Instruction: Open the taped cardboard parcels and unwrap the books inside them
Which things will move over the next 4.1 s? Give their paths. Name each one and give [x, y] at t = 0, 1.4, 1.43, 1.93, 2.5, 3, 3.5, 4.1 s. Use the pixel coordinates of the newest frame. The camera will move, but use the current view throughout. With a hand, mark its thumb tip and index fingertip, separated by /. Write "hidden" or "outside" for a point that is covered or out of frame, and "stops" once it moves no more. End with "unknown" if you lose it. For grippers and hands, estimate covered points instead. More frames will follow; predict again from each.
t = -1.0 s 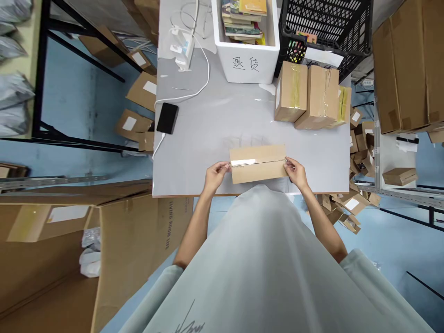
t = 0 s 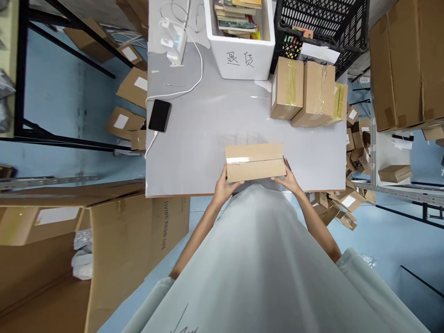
small taped cardboard parcel with white label: [255, 163] [252, 153] [252, 154] [249, 155] [259, 160] [246, 160] [252, 155] [266, 141]
left hand: [244, 180]/[227, 160] [227, 167]/[225, 160] [226, 165]/[224, 158] [225, 160]/[223, 157] [230, 153]/[236, 158] [222, 168]/[217, 169] [236, 171]/[229, 171] [236, 149]/[240, 151]
right hand: [271, 177]/[277, 159] [278, 165]/[278, 158] [279, 162]/[278, 155] [275, 160]/[277, 150] [286, 161]/[286, 154] [274, 137]/[270, 141] unknown

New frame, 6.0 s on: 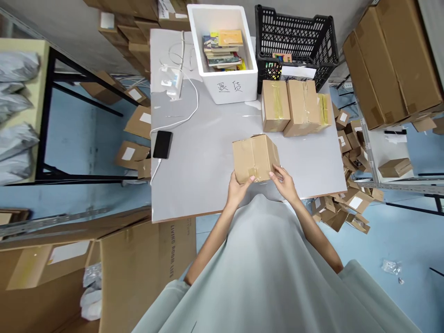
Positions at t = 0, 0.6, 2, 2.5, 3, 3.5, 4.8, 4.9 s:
small taped cardboard parcel with white label: [255, 158] [246, 169] [266, 189] [265, 191] [259, 192] [261, 192] [253, 174] [252, 174]
red and black utility knife: [284, 178] [284, 178] [290, 187] [286, 184] [283, 182] [292, 199] [285, 166] [285, 170]
left hand: [253, 177]/[242, 167] [232, 177]/[226, 164] [275, 168]/[274, 165] [276, 168]/[275, 167] [273, 169]/[274, 167] [275, 168]/[276, 168] [250, 169]/[247, 160] [255, 161]/[253, 152]
right hand: [270, 174]/[270, 164] [270, 185]/[269, 182] [291, 193]/[291, 184] [288, 189]/[285, 179] [285, 191]/[278, 176] [297, 213]/[290, 197] [282, 170]/[282, 158] [283, 175]/[283, 162]

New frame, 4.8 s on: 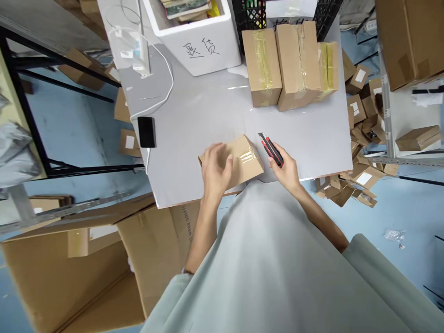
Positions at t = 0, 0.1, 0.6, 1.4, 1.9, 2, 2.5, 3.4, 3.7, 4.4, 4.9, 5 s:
small taped cardboard parcel with white label: [234, 163] [234, 163] [233, 166] [231, 168] [230, 167] [231, 167] [232, 166] [233, 163] [231, 162] [237, 154] [237, 156] [235, 157]
red and black utility knife: [273, 151] [273, 156] [264, 167] [255, 158] [252, 156] [254, 159] [267, 178] [290, 162] [295, 159] stops
left hand: [230, 157]/[226, 147] [235, 148]/[233, 137] [248, 140]/[249, 134] [249, 140]/[250, 134] [249, 139]/[250, 134] [250, 140]/[250, 134] [249, 140]/[250, 135] [210, 177]/[204, 172] [214, 172]/[209, 160] [227, 175]/[221, 170] [218, 136]/[219, 135] [213, 135]/[218, 134]
right hand: [269, 157]/[270, 141] [271, 162]/[272, 146] [267, 175]/[265, 159] [261, 173]/[256, 154] [256, 171]/[252, 153] [256, 173]/[253, 156] [271, 194]/[267, 175] [283, 150]/[284, 146] [245, 149]/[244, 146] [257, 174]/[258, 172] [248, 132]/[246, 137] [250, 131]/[245, 136]

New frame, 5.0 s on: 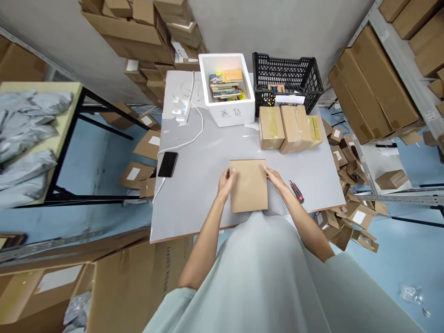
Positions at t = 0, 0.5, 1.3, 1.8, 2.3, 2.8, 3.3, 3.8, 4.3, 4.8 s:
red and black utility knife: [297, 191] [297, 191] [295, 187] [292, 190] [286, 186] [278, 180] [282, 198] [254, 199] [235, 198] [228, 195]
left hand: [234, 167]/[235, 167] [239, 192]/[235, 187] [274, 170]/[276, 162] [274, 171]/[275, 165] [274, 171]/[276, 165] [274, 170]/[278, 165] [277, 168]/[279, 164] [237, 175]/[235, 169] [234, 178]/[237, 173] [233, 180]/[236, 174]
right hand: [263, 165]/[258, 169] [277, 190]/[271, 186] [295, 192]/[296, 190] [292, 197]/[292, 188] [285, 191]/[287, 182] [279, 196]/[276, 182] [287, 214]/[283, 200] [258, 208]/[256, 193] [239, 206]/[242, 192] [232, 212]/[235, 197]

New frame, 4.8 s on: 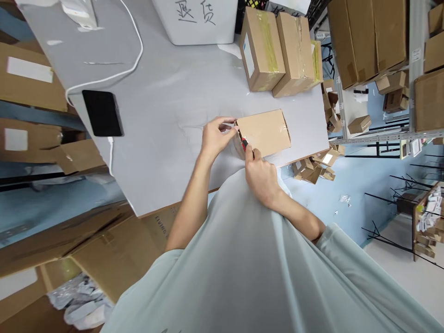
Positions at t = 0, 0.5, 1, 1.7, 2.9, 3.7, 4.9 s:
red and black utility knife: [246, 145] [252, 154] [285, 147] [298, 131] [248, 152] [257, 160] [293, 138]
left hand: [237, 128]/[237, 121] [237, 129]/[237, 123] [244, 136]/[236, 124] [249, 145]/[246, 132] [248, 150]/[243, 129] [251, 144]/[246, 140] unknown
right hand: [254, 163]/[248, 147] [259, 170]/[252, 155] [291, 152]/[283, 140] [306, 133]/[293, 129] [257, 163]/[250, 151] [268, 176]/[256, 164] [293, 137]/[294, 140]

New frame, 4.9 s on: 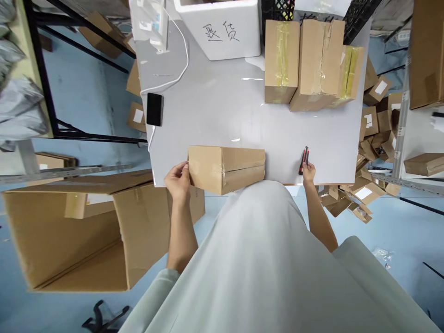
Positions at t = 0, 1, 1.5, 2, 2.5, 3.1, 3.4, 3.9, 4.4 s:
red and black utility knife: [304, 161] [294, 158] [251, 163] [238, 163] [236, 162] [238, 164] [264, 162] [314, 161] hidden
right hand: [303, 159]/[304, 163] [293, 159]/[295, 161] [250, 168]/[253, 162] [239, 166]/[243, 161] [237, 165]/[240, 160] [246, 165]/[244, 165] [273, 164]/[270, 165] [314, 163]/[314, 166] unknown

